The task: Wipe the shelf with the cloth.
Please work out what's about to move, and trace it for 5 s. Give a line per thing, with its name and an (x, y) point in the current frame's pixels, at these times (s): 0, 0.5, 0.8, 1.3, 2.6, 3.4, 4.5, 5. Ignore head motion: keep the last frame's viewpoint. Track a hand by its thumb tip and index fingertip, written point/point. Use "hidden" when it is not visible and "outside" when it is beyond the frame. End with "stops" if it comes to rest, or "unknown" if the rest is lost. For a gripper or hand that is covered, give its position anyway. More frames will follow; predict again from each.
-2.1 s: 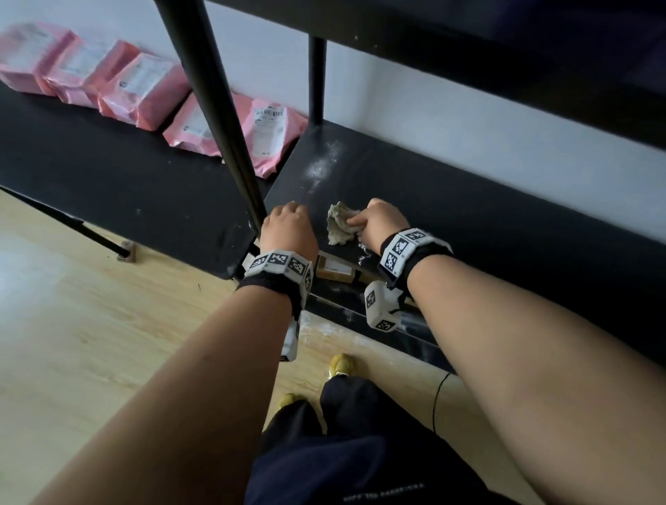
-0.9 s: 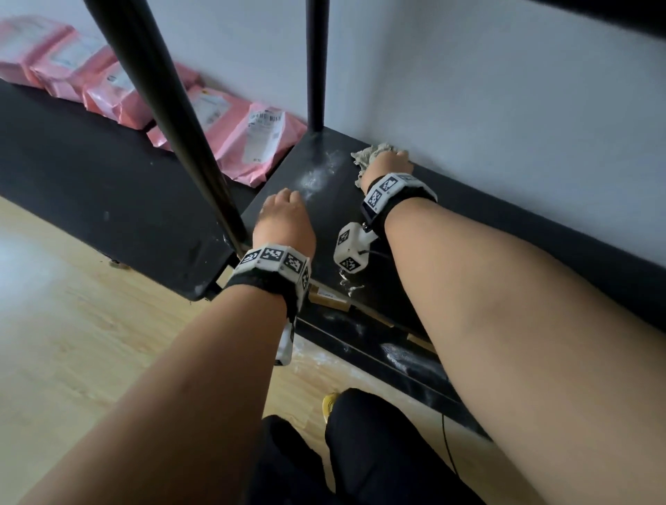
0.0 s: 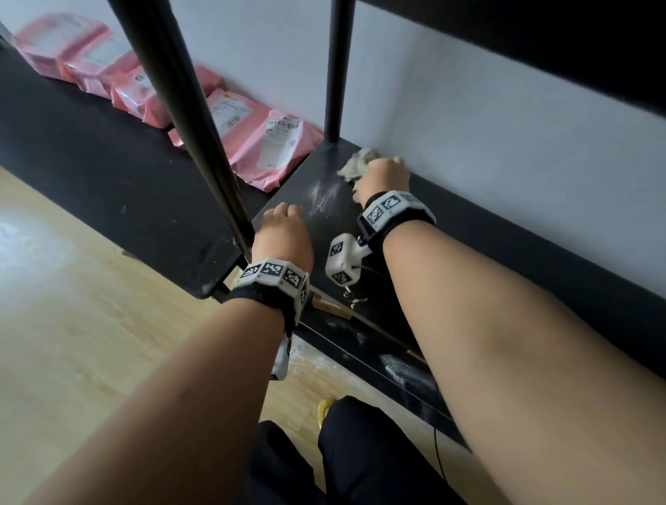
crumpled gray cloth: (357, 165) (316, 157) (305, 186) (299, 251) (267, 238) (368, 221) (354, 280) (284, 225)
left hand: (293, 236)/(296, 213) (283, 238)/(287, 218) (284, 246)/(288, 227) (271, 288)/(272, 257) (236, 291)/(239, 260) (264, 294)/(268, 272) (240, 321)/(248, 294) (198, 292)/(210, 269)
right hand: (363, 178)/(371, 174) (330, 160)/(332, 152) (315, 183)/(328, 181) (304, 249)/(320, 249) (281, 233)/(287, 226) (388, 228)/(399, 220) (344, 312)/(360, 292) (285, 239)/(303, 225)

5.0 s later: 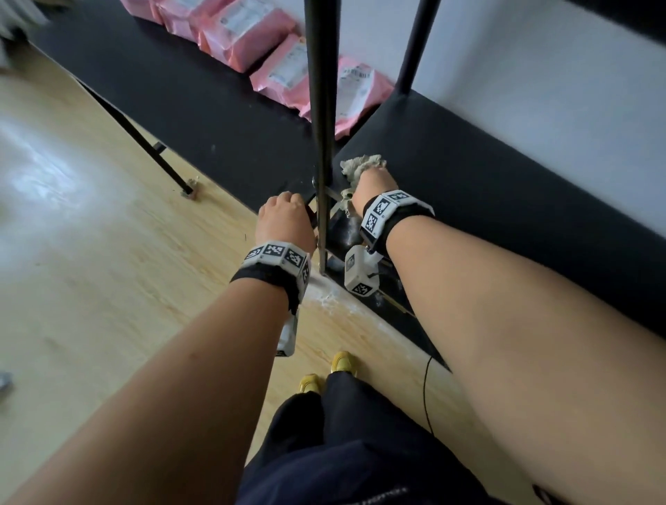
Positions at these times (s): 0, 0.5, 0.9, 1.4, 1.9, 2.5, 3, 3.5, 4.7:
crumpled gray cloth: (359, 169) (340, 151) (334, 235) (357, 200) (354, 180) (334, 187) (331, 194) (391, 235) (625, 391)
left hand: (293, 217)/(299, 201) (282, 210)/(286, 191) (281, 220)/(288, 206) (288, 228)/(296, 204) (282, 223)/(289, 200) (280, 225)/(287, 210) (284, 229)/(292, 210) (317, 249)/(325, 228) (533, 375)/(540, 343)
right hand: (360, 181)/(374, 170) (346, 169)/(347, 159) (345, 244)/(342, 234) (379, 204)/(373, 178) (363, 202)/(361, 184) (320, 198)/(338, 179) (346, 197)/(340, 173) (408, 241)/(402, 225) (646, 399)/(646, 380)

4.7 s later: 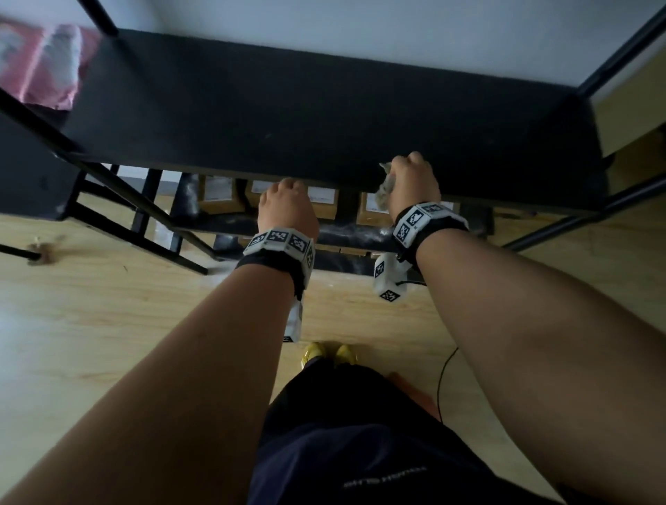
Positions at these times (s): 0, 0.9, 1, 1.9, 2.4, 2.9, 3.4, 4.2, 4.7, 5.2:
crumpled gray cloth: (385, 186) (483, 197) (508, 201) (508, 154) (446, 143) (397, 165) (334, 156) (181, 135) (107, 129) (102, 120)
left hand: (299, 208)/(299, 183) (444, 197)/(444, 170) (468, 191)/(467, 165) (470, 181)/(469, 158) (422, 176)/(418, 154) (345, 195)/(339, 169) (209, 213)/(213, 184) (93, 175)/(95, 156) (11, 172)/(19, 154) outside
right hand: (396, 183)/(393, 170) (520, 199)/(508, 186) (548, 200)/(539, 189) (549, 159)/(544, 138) (475, 148)/(470, 145) (420, 174)/(424, 162) (329, 157)/(342, 154) (166, 132)/(180, 122) (76, 120)/(75, 124) (68, 157)/(67, 140)

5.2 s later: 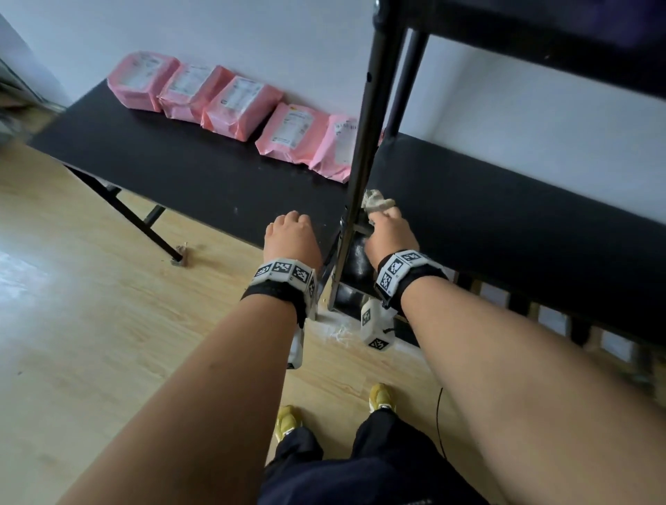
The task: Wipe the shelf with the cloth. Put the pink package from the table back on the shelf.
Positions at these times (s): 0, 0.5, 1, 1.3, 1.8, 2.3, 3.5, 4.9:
pink package with barcode label: (341, 147) (341, 147) (341, 147) (343, 138) (339, 150) (298, 198) (500, 356) outside
left hand: (301, 237)/(305, 220) (230, 223)/(238, 201) (236, 166)/(246, 152) (252, 156)/(263, 141) (250, 158)/(262, 151) (248, 196)/(260, 193) (482, 378)/(463, 341) outside
right hand: (374, 237)/(370, 220) (304, 239)/(296, 223) (302, 166)/(309, 160) (331, 148)/(345, 136) (323, 154)/(330, 158) (290, 207)/(317, 204) (503, 399)/(529, 382) outside

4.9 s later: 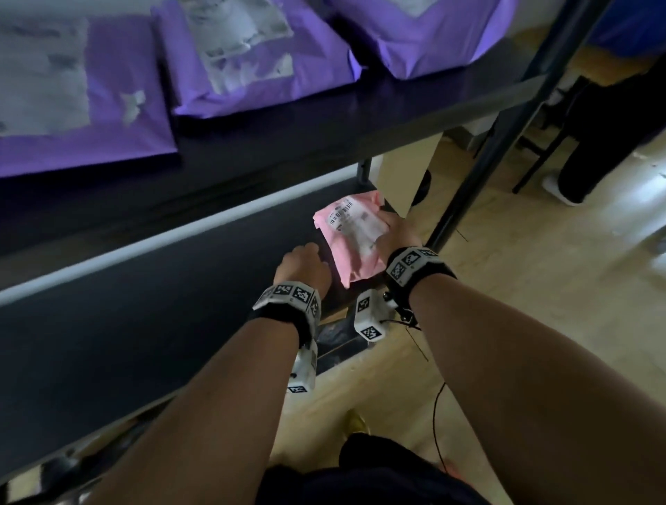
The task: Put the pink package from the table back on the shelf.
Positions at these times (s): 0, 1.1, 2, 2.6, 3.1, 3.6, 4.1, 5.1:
left hand: (323, 262)/(315, 252) outside/(47, 480) outside outside outside outside outside outside
right hand: (379, 236)/(374, 215) (136, 414)/(132, 381) outside outside outside outside outside outside

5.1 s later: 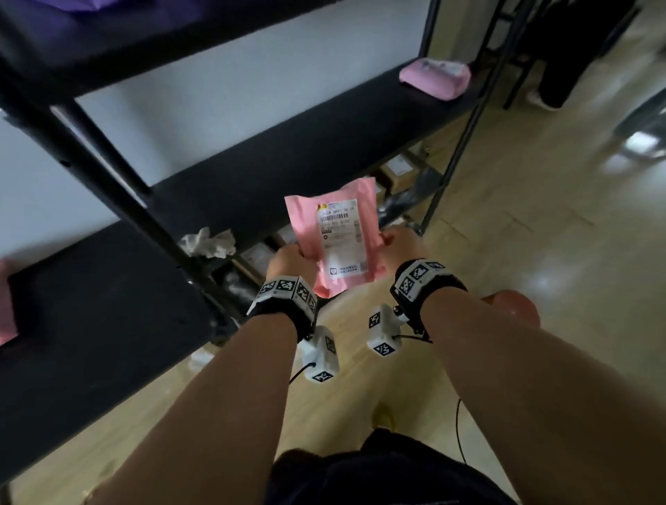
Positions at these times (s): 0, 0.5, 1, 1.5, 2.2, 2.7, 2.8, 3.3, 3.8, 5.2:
pink package with yellow-marked label: (338, 236) (390, 181) (394, 134) (385, 112) (384, 106) (384, 106) (384, 106) hidden hidden hidden
thick pink package: (6, 304) (6, 304) (6, 304) (6, 304) (6, 304) (6, 304) (6, 304) (6, 304) (6, 304) (88, 330)
left hand: (313, 263)/(313, 260) (377, 185)/(374, 186) (386, 124)/(393, 126) (397, 95)/(402, 99) (352, 136)/(331, 130) (258, 285)/(245, 289) (234, 327)/(216, 327) (91, 410)/(69, 409) outside (49, 370)/(48, 373)
right hand: (378, 247)/(377, 247) (438, 172)/(439, 170) (441, 109)/(438, 110) (424, 81)/(423, 85) (379, 105)/(368, 101) (288, 229)/(271, 227) (261, 264)/(246, 265) (121, 328)/(106, 325) (29, 327)/(32, 319) (94, 342)/(93, 335)

